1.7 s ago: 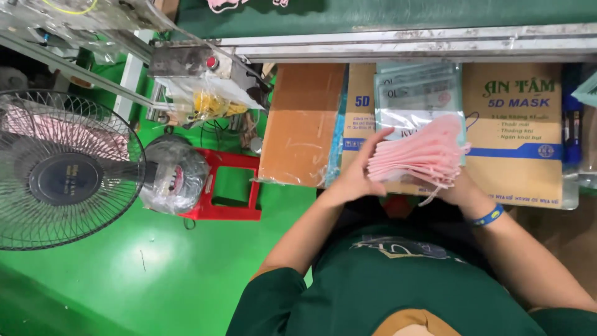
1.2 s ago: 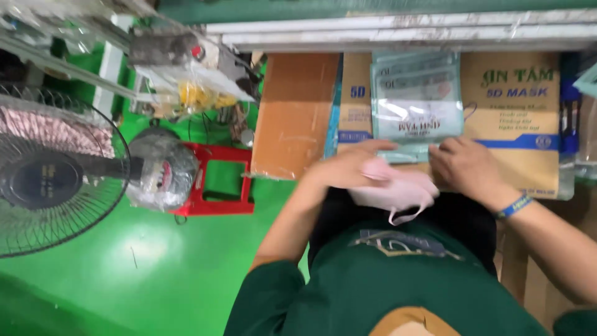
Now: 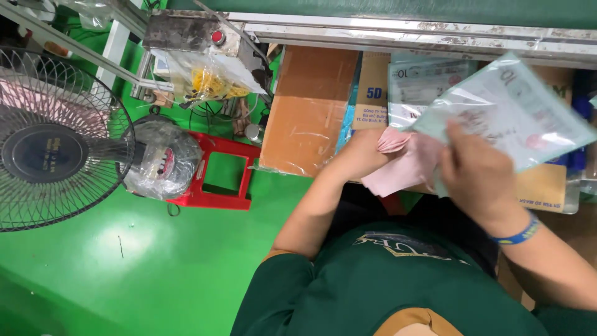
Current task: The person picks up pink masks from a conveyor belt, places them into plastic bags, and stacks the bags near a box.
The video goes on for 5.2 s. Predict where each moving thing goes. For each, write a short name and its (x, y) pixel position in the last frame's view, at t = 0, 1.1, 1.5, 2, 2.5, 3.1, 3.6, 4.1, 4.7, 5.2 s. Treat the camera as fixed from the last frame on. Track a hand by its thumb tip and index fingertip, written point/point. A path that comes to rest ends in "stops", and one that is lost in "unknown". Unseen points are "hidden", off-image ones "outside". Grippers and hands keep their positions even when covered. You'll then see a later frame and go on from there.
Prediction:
stack of pink masks: (403, 161) (420, 157) (417, 141) (436, 126) hidden hidden (451, 196) (455, 200) hidden hidden
teal printed plastic bag: (504, 117) (442, 145) (475, 128) (476, 135) (433, 198) (455, 184) (453, 193) (462, 198) hidden hidden
left hand: (403, 151)/(396, 139) (400, 155)/(417, 133) (403, 143)/(412, 118) (412, 138)/(419, 115) (438, 201)/(448, 189) (425, 165)/(428, 160) (418, 181)/(410, 173) (401, 181)/(390, 172) (349, 110)/(354, 103) outside
right hand: (438, 152)/(443, 126) (455, 148)/(443, 127) (425, 156)/(430, 127) (419, 152)/(429, 122) (434, 189)/(450, 154) (462, 172)/(450, 160) (471, 183)/(454, 171) (489, 172)/(480, 172) outside (512, 119)/(500, 115)

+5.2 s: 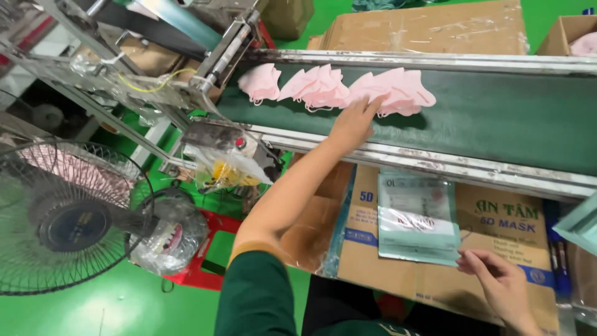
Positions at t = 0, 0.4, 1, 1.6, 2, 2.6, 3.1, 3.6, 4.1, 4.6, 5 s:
stack of pink masks: (394, 91) (397, 81) (438, 246) (409, 279) (432, 267) (420, 313) (419, 329) (407, 262) (436, 291) (438, 314) outside
teal printed plastic bag: (418, 217) (418, 217) (418, 217) (418, 217) (418, 217) (418, 217) (425, 237) (445, 252) (433, 292) (412, 326) (426, 330)
left hand: (372, 131)/(382, 98) (391, 97)/(390, 93) (405, 241)/(384, 179) (394, 290)/(392, 247) (395, 309)/(395, 239) (401, 309)/(417, 269) (402, 315)/(416, 304) (398, 270)/(398, 256) (409, 299)/(421, 280) outside/(421, 334) (398, 328)/(410, 310)
right hand: (472, 258)/(462, 253) (458, 229)/(452, 223) (439, 272)/(439, 249) (401, 290)/(403, 272) (413, 290)/(413, 267) (424, 269)/(426, 265) (421, 254)/(413, 247) (406, 273)/(406, 246) (390, 335)/(374, 312) outside/(417, 315) (433, 321)/(430, 307)

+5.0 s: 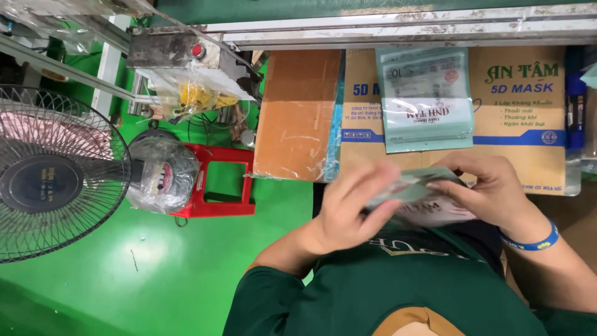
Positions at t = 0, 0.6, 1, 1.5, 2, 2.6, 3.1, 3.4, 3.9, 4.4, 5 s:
stack of pink masks: (429, 207) (428, 205) outside hidden hidden hidden hidden hidden hidden hidden hidden
teal printed plastic bag: (420, 196) (425, 211) outside hidden hidden hidden hidden hidden hidden hidden hidden
stack of pink masks: outside outside outside outside outside (432, 75) (387, 155) (394, 150) (394, 155) (396, 175) (378, 168)
left hand: (390, 199)/(401, 180) (392, 188)/(390, 181) (364, 126)/(363, 109) (356, 1)/outside outside (412, 120)/(415, 53) (383, 169)/(381, 118) (383, 166)/(380, 135) (390, 171)/(383, 134) (387, 167)/(384, 147) (358, 176)/(375, 148)
right hand: (436, 185)/(432, 173) (452, 177)/(447, 167) (565, 104)/(581, 83) (530, 84)/(520, 84) (481, 66)/(485, 44) (449, 122)/(448, 102) (391, 172)/(393, 140) (407, 165)/(422, 120) (399, 176)/(399, 144) (411, 171)/(398, 151) (431, 139)/(435, 125)

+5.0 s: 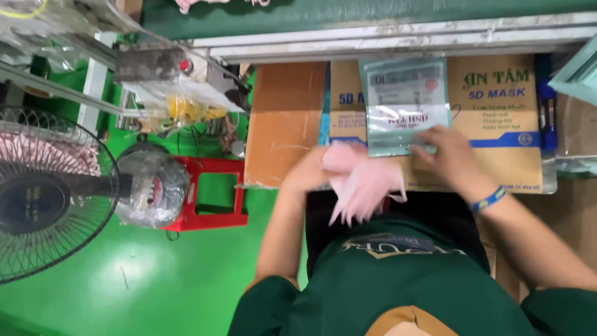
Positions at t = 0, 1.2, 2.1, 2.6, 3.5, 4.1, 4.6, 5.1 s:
stack of pink masks: (364, 180) (405, 208) (388, 153) (427, 149) (416, 196) (403, 190) hidden hidden
teal printed plastic bag: (407, 106) (413, 112) (444, 148) (416, 159) (410, 187) (402, 186) hidden hidden
teal printed plastic bag: hidden hidden (413, 108) (413, 108) (413, 108) (413, 108) (413, 108) (427, 99)
left hand: (347, 188)/(362, 160) (393, 206)/(407, 191) (384, 157)/(383, 142) (376, 179)/(406, 163) (400, 183)/(395, 152) (364, 176)/(366, 169) (349, 140)/(352, 132) (349, 133)/(343, 123)
right hand: (414, 150)/(417, 137) (413, 148)/(411, 134) (387, 166)/(386, 134) (394, 189)/(395, 169) (427, 175)/(419, 164) (428, 200)/(419, 176) outside (454, 131)/(451, 129)

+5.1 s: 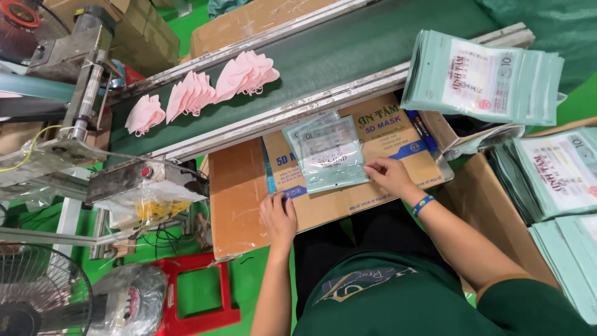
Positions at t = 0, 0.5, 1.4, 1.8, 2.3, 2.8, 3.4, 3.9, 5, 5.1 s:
stack of pink masks: (246, 75) (246, 75) (233, 66) (292, 90) (309, 174) (310, 207) (325, 219) (313, 199) (323, 220) (299, 212)
teal printed plastic bag: (331, 154) (326, 153) (324, 157) (289, 151) (289, 151) (289, 151) (289, 151) (289, 151) (294, 157) (281, 169)
left hand: (289, 200)/(282, 195) (289, 200)/(282, 195) (244, 80)/(239, 69) (306, 117)/(301, 106) (314, 190)/(297, 164) (321, 230)/(301, 194) (327, 229)/(315, 212) (320, 237)/(311, 199) (327, 232)/(332, 218) (301, 220)/(305, 205)
right hand: (367, 170)/(365, 170) (366, 172)/(364, 171) (373, 181)/(368, 179) (313, 157)/(310, 111) (330, 189)/(326, 168) (332, 224)/(324, 200) (339, 230)/(342, 213) (335, 231)/(326, 215) (325, 183)/(317, 183) (327, 183)/(320, 182)

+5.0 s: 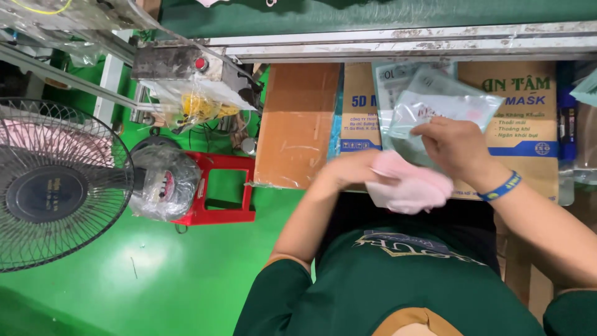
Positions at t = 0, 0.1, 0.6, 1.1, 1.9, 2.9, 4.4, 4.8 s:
stack of pink masks: (409, 184) (394, 170) (419, 130) (424, 157) (435, 208) hidden hidden hidden
teal printed plastic bag: (440, 112) (416, 123) (464, 126) (420, 188) (433, 198) hidden hidden hidden
stack of pink masks: outside outside outside outside outside outside (436, 147) (456, 148)
left hand: (395, 187)/(406, 174) (376, 167)/(386, 151) (398, 148)/(405, 136) (434, 200)/(436, 187) (407, 185)/(414, 174) (366, 125)/(368, 115) (437, 166)/(438, 92) (417, 174)/(402, 97)
right hand: (424, 136)/(414, 132) (429, 139)/(419, 134) (399, 171)/(397, 137) (444, 196)/(424, 172) (456, 185)/(447, 173) outside (448, 147)/(451, 130) (461, 161)/(468, 143)

